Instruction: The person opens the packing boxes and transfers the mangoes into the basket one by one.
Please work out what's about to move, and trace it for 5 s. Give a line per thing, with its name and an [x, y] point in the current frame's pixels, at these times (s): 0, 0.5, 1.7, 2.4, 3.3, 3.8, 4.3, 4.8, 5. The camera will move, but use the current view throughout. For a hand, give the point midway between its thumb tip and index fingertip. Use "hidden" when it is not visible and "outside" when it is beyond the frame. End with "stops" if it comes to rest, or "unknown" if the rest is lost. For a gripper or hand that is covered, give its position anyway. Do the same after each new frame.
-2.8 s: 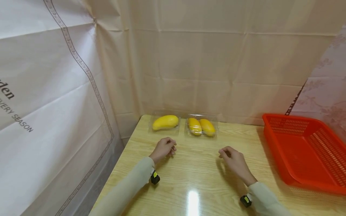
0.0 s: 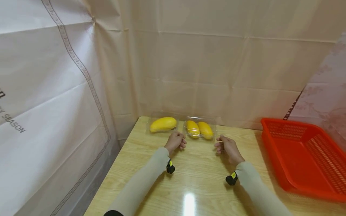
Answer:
clear plastic clamshell box: [200, 128] [200, 129] [199, 133] [202, 136] [205, 148] [204, 158] [201, 165] stops
yellow mango: [206, 130] [206, 131] [206, 135] [208, 138] [211, 150] [211, 159] [209, 166] stops
yellow mango: [193, 130] [193, 129] [192, 134] [194, 137] [196, 149] [195, 158] [192, 165] stops
left hand: [185, 136] [186, 135] [186, 137] [187, 144] [188, 159] [187, 170] [184, 177] stops
right hand: [219, 138] [218, 137] [214, 143] [218, 146] [223, 158] [224, 169] [223, 177] [221, 179] [221, 180]

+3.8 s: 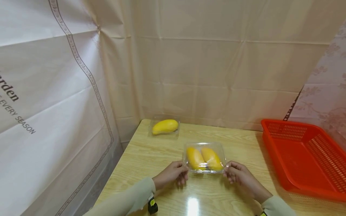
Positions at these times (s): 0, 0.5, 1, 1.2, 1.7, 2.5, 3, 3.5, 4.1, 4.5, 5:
clear plastic clamshell box: [204, 158] [202, 164] stops
yellow mango: [211, 158] [210, 165] stops
yellow mango: [196, 158] [193, 165] stops
left hand: [188, 171] [186, 177] stops
right hand: [225, 169] [224, 177] [222, 179] [222, 180] [223, 181] [213, 182] [195, 181] [190, 178] [192, 177] [191, 176] [202, 179]

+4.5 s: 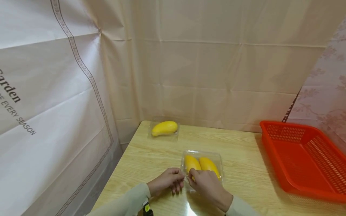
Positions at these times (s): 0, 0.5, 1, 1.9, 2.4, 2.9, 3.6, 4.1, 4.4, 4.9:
right hand: [191, 177] [202, 180] [207, 179] [216, 179] [215, 178] [217, 181] [223, 179] [224, 179] [223, 179] [220, 182]

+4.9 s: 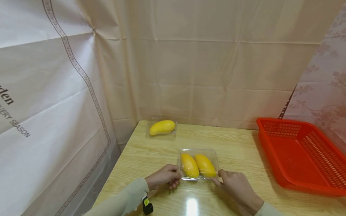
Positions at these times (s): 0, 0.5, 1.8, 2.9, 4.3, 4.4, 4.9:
clear plastic clamshell box: [198, 164] [198, 164] [199, 164] [200, 160] [200, 159] stops
right hand: [218, 180] [218, 178] [221, 156] [223, 146] [220, 146] stops

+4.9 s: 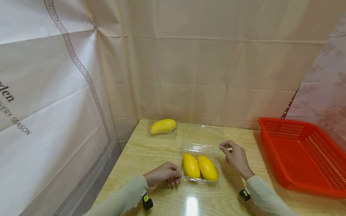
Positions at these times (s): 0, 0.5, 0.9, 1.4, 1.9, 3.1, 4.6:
right hand: [221, 147] [220, 146] [220, 147] [219, 147] [219, 148] [219, 151] [212, 161]

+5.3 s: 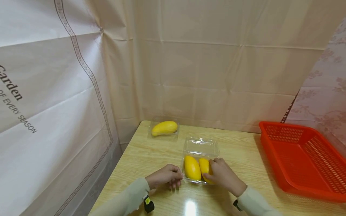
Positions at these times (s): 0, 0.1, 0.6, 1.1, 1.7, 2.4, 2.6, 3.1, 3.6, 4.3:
yellow mango: [207, 169] [206, 169] [205, 167] [203, 166] [205, 164] [205, 165] [205, 165] [207, 163] [207, 161] [208, 159]
right hand: [207, 170] [207, 170] [206, 170] [205, 169] [208, 166] [209, 169] [209, 168] [209, 165] [206, 162] [208, 160]

